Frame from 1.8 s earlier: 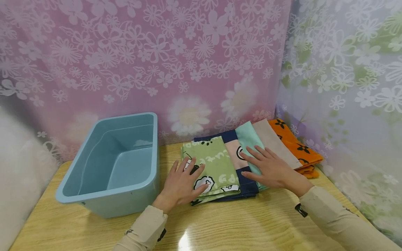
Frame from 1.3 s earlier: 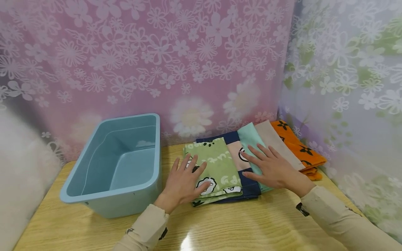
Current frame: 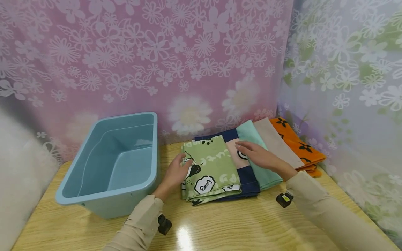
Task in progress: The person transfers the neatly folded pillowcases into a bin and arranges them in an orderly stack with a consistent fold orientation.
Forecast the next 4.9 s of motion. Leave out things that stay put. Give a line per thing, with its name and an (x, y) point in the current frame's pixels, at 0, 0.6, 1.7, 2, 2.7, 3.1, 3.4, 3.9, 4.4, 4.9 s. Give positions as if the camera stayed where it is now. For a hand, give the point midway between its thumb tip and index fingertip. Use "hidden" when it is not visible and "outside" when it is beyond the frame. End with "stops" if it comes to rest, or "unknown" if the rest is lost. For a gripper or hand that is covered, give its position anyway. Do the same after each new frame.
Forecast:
green cartoon-print pillowcase: (211, 169) (211, 169) (210, 168) (210, 168) (209, 168) (209, 168) (209, 167) (211, 161) (213, 149) (198, 136)
left hand: (194, 156) (188, 162) (193, 169) (192, 168) (192, 167) (194, 167) (194, 162) (195, 152) (193, 138) (178, 123)
right hand: (240, 144) (235, 149) (230, 156) (230, 157) (229, 157) (228, 159) (229, 158) (231, 148) (235, 133) (226, 121)

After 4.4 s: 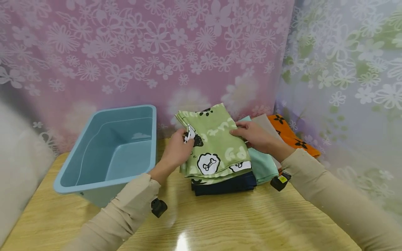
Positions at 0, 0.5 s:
green cartoon-print pillowcase: (213, 143) (199, 129)
left hand: (193, 132) (179, 116)
right hand: (234, 128) (226, 115)

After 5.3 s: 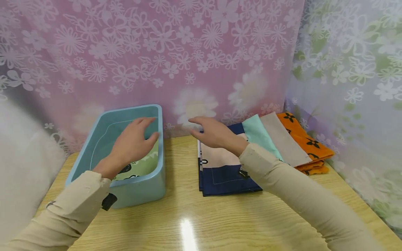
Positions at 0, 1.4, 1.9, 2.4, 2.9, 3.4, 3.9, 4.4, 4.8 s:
navy and peach pillowcase: (227, 158) (227, 158) (227, 158) (227, 158) (227, 158) (227, 158) (229, 157) (231, 156) (234, 151)
left hand: (162, 126) (214, 152) (212, 156) (208, 156) (206, 156) (202, 158) (210, 159) (210, 157) (210, 150)

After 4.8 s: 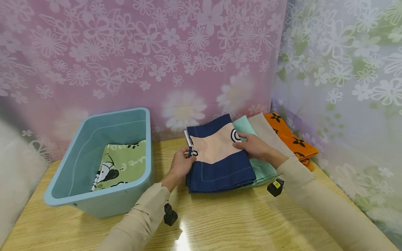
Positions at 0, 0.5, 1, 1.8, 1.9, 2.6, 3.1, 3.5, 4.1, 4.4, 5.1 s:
navy and peach pillowcase: (218, 153) (220, 147) (208, 135) (150, 128) (142, 129) (105, 146) (100, 150) (99, 153) (116, 162) stops
left hand: (199, 152) (198, 141) (184, 127) (129, 120) (123, 120) (90, 141) (87, 147) (88, 146) (99, 141) (111, 136) (164, 138)
right hand: (239, 138) (241, 126) (233, 110) (182, 104) (175, 106) (142, 122) (137, 126) (134, 127) (143, 128) (155, 128) (194, 130)

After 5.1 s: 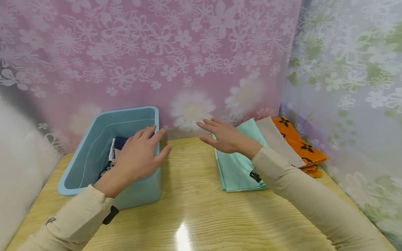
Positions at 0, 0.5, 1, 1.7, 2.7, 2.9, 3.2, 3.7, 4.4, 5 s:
mint green pillowcase: (240, 160) (240, 160) (240, 160) (240, 160) (240, 160) (240, 160) (240, 160) (245, 154) stops
left hand: (174, 137) (195, 149) (212, 156) (218, 161) (218, 153) (220, 154) (222, 152) (231, 155) (231, 155) (232, 159)
right hand: (203, 131) (229, 133) unknown

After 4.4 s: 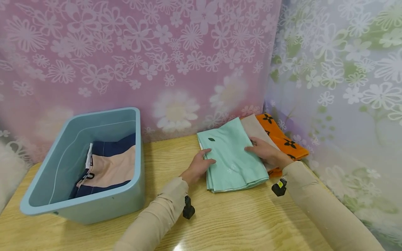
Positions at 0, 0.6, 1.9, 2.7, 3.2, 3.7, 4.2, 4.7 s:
mint green pillowcase: (231, 155) (232, 155) (222, 142) (190, 131) (159, 128) (125, 136) (100, 146) (93, 150)
left hand: (217, 155) (219, 159) (203, 139) (169, 127) (137, 125) (108, 134) (85, 144) (75, 150)
right hand: (248, 142) (247, 142) (241, 126) (215, 112) (186, 108) (156, 116) (133, 124) (126, 128)

